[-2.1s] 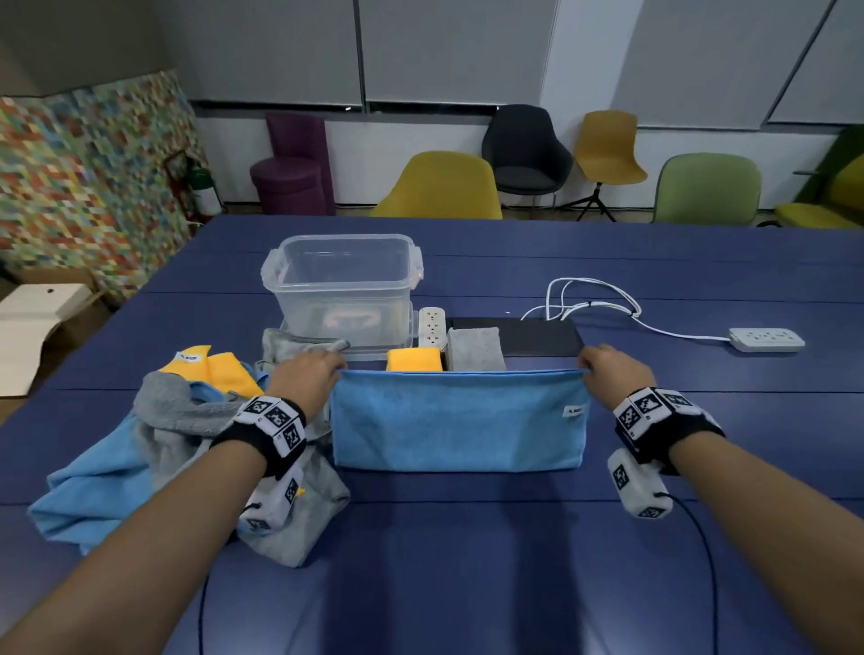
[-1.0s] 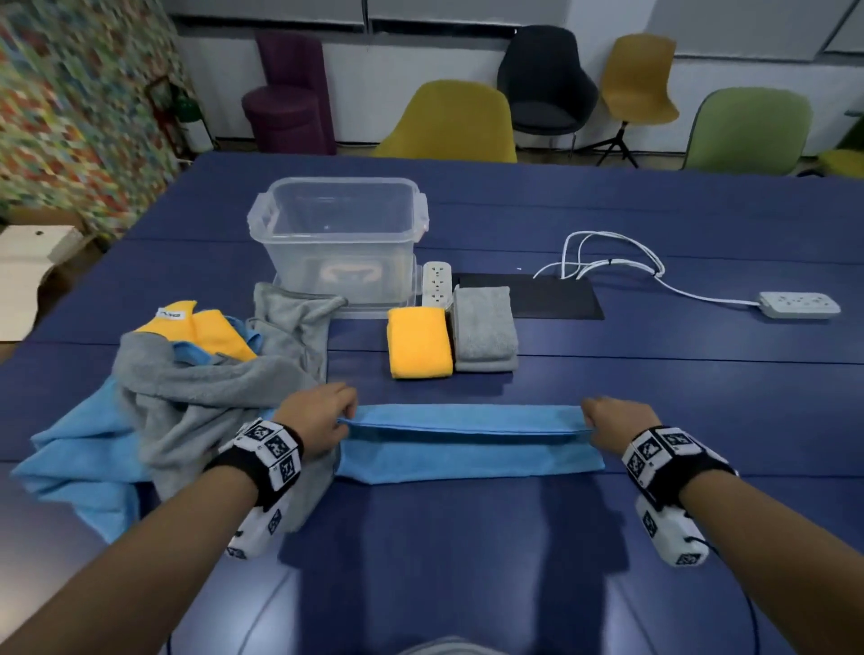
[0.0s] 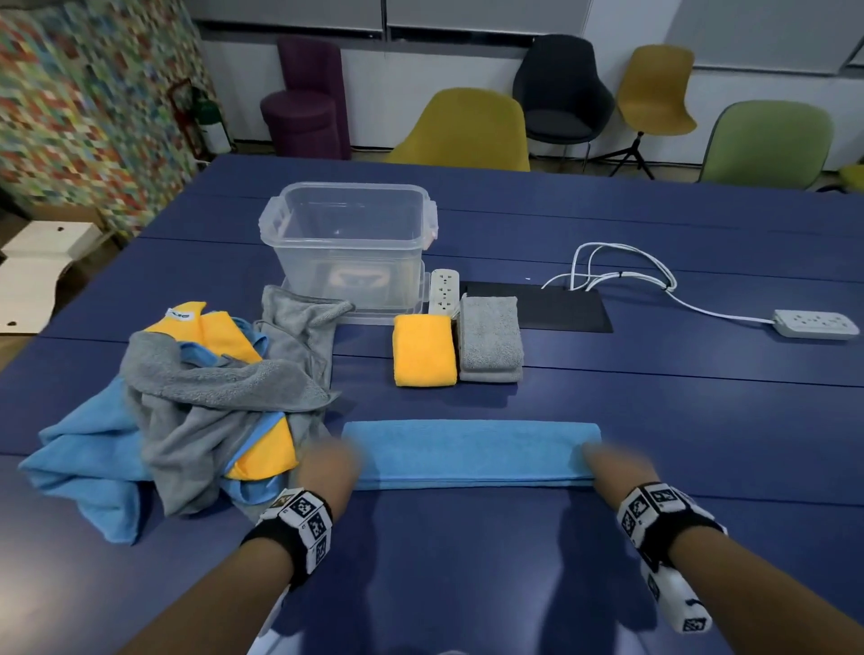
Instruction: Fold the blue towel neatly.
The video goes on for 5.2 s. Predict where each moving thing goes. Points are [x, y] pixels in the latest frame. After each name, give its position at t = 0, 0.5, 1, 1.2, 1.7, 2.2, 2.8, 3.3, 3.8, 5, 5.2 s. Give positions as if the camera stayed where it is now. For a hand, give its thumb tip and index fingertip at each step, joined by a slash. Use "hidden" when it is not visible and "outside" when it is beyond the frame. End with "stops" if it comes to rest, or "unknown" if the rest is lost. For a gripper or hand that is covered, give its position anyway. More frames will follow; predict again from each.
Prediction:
blue towel: [471, 454] [467, 448] [467, 448] [467, 448] [467, 448] [461, 446] [467, 446] [467, 446] [468, 445] [482, 440] [488, 443]
left hand: [337, 481]/[349, 457] [404, 422]/[407, 414] [414, 444]/[391, 444] [407, 448]/[388, 452] [367, 415]/[340, 387] [342, 433]/[337, 431] [349, 442]/[350, 405] [434, 465]/[431, 439] [357, 431]/[336, 431] [441, 435]/[444, 401] [451, 444]/[446, 425]
right hand: [604, 466]/[589, 446] [543, 416]/[541, 405] [471, 446]/[484, 445] [506, 445]/[521, 451] [508, 447]/[519, 406] [473, 451]/[488, 408] [540, 444]/[562, 418] [527, 453]/[548, 421] [433, 459]/[436, 417] [466, 431]/[463, 425] [471, 431]/[486, 421]

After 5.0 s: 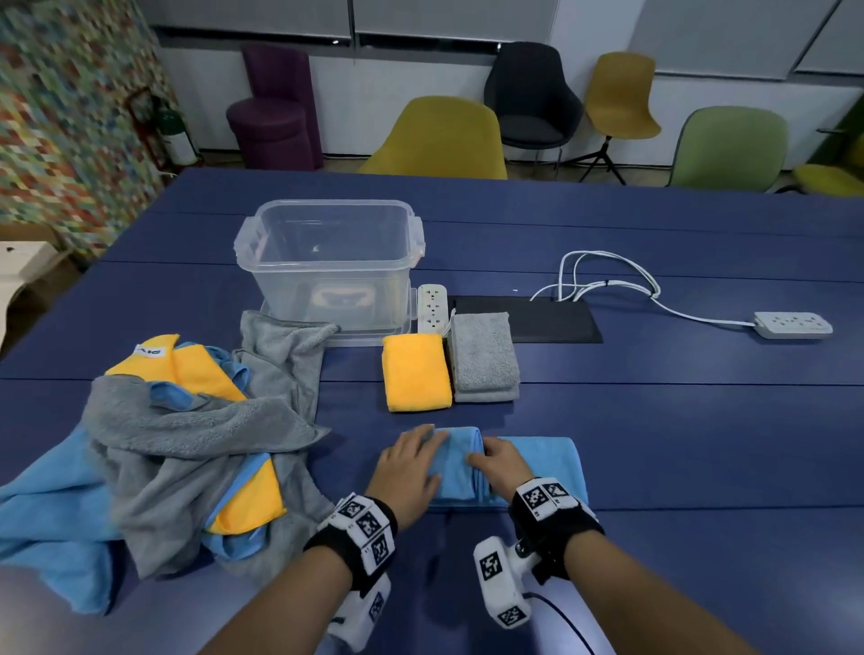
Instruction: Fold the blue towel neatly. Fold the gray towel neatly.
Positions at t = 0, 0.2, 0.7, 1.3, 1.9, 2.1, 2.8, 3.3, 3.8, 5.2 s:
blue towel: [483, 467] [489, 469] [478, 468] [479, 475] [474, 494] [482, 499] [476, 491] [375, 409] [343, 369] [344, 367]
gray towel: [175, 450] [175, 450] [175, 450] [175, 450] [175, 450] [175, 450] [175, 450] [175, 450] [175, 450] [349, 434]
left hand: [441, 465]/[442, 427] [452, 474]/[444, 451] [420, 456]/[396, 466] [446, 453]/[466, 449] [475, 471]/[467, 467] [490, 475]/[468, 473] [458, 447]/[436, 428] [359, 386]/[325, 364] [324, 368]/[333, 352] [283, 413]/[289, 390]
right hand: [466, 458]/[462, 451] [470, 457]/[486, 445] [477, 452]/[474, 454] [462, 463]/[461, 463] [483, 478]/[485, 473] [501, 469]/[506, 475] [490, 446]/[486, 434] [395, 391]/[409, 368] [340, 431]/[346, 411] [477, 359]/[467, 352]

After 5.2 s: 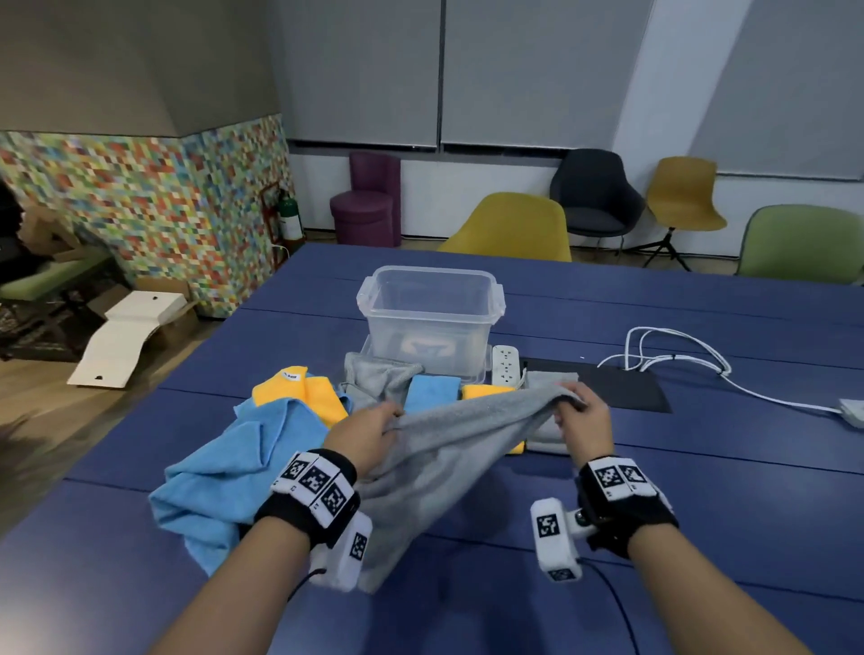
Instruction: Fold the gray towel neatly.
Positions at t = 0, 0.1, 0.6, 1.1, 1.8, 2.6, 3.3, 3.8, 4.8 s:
gray towel: [439, 459] [458, 463] [539, 498] [523, 485] [585, 399] [526, 489] [526, 523] [536, 517] [548, 508]
left hand: [397, 427]/[401, 411] [425, 417]/[425, 397] [579, 430]/[574, 413] [530, 429]/[529, 430] [362, 286]/[390, 295] [393, 379]/[408, 374] outside/[401, 622] [417, 574]/[406, 573] [444, 483]/[442, 485]
right hand: [558, 401]/[550, 392] [576, 400]/[578, 392] [591, 425]/[593, 440] [615, 386]/[609, 388] outside [681, 392]/[679, 390] [689, 570]/[678, 568] [468, 584]/[451, 561] [457, 496]/[459, 498]

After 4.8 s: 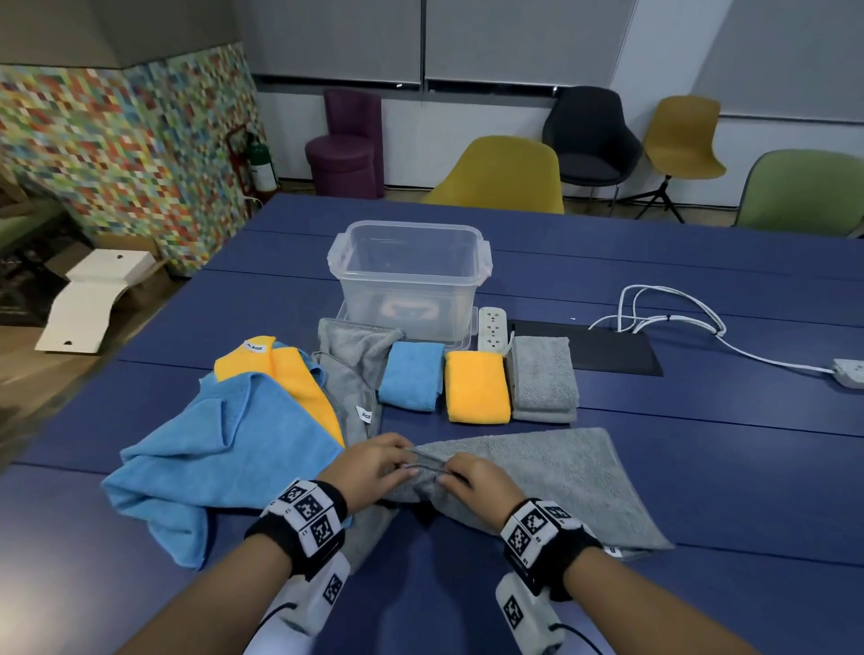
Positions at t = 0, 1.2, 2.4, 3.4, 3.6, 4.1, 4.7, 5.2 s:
gray towel: [533, 479] [470, 467] [494, 443] [526, 475] [513, 451] [517, 470] [499, 466] [497, 460]
left hand: [421, 467]/[421, 462] [343, 424]/[341, 427] [365, 403]/[369, 383] [387, 382]/[397, 382] [396, 392]/[401, 384] [361, 529]/[385, 492] [361, 537]/[367, 496] [362, 473]/[369, 466]
right hand: [438, 473]/[440, 474] [569, 492]/[576, 489] [624, 437]/[615, 427] [678, 407]/[668, 406] [640, 411]/[631, 413] [651, 507]/[636, 493] [624, 497]/[607, 485] [645, 502]/[626, 471]

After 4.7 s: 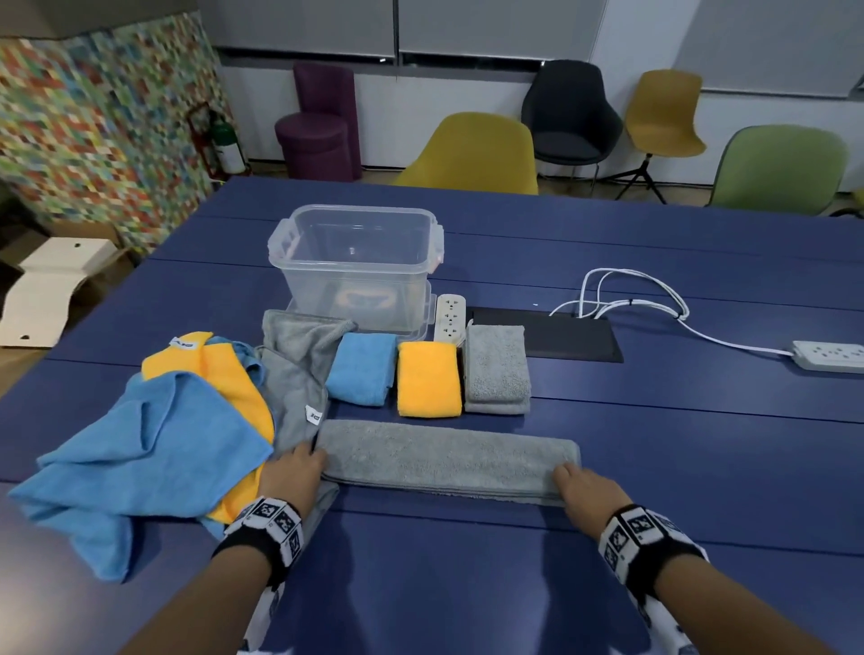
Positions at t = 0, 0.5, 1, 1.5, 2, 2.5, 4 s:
gray towel: [450, 461] [446, 455] [449, 461] [450, 460] [450, 460] [444, 458] [472, 472]
left hand: [302, 540]/[308, 498] [302, 474]/[310, 467] [290, 548]/[305, 516] [337, 503]/[325, 506] [374, 462]/[364, 464] [330, 455]/[324, 429] [400, 479]/[431, 434]
right hand: [573, 490]/[558, 477] [594, 494]/[576, 463] [582, 479]/[568, 466] [577, 510]/[570, 476] [488, 454]/[507, 425] [482, 449]/[496, 452] [440, 477]/[441, 472]

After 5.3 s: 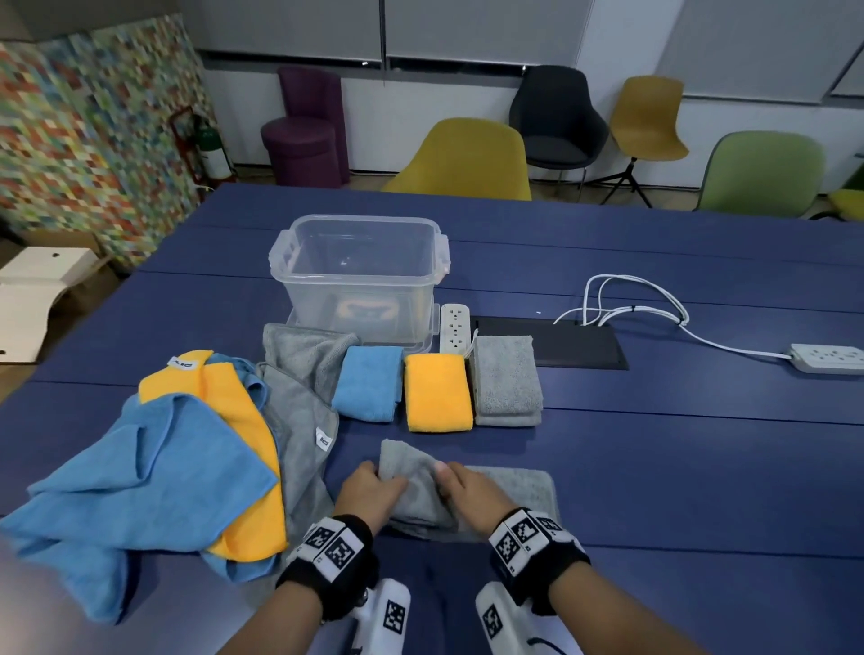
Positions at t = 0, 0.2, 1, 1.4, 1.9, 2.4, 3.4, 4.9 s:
gray towel: [452, 494] [442, 509] [470, 533] [484, 539] [462, 521] [475, 475] [513, 384] [513, 384]
gray towel: [300, 436] [300, 436] [300, 436] [300, 436] [300, 436] [300, 436] [299, 377] [326, 468]
left hand: [403, 473]/[390, 473] [423, 466]/[422, 491] [471, 503]/[457, 510] [483, 507]/[456, 487] [455, 493]/[428, 462] [455, 434]/[452, 433] [348, 394]/[332, 383] outside/[26, 65]
right hand: [431, 460]/[432, 477] [426, 450]/[405, 487] [495, 504]/[487, 508] [511, 494]/[513, 488] [496, 480]/[511, 477] [494, 447]/[492, 445] [480, 366]/[494, 372] [508, 352]/[536, 362]

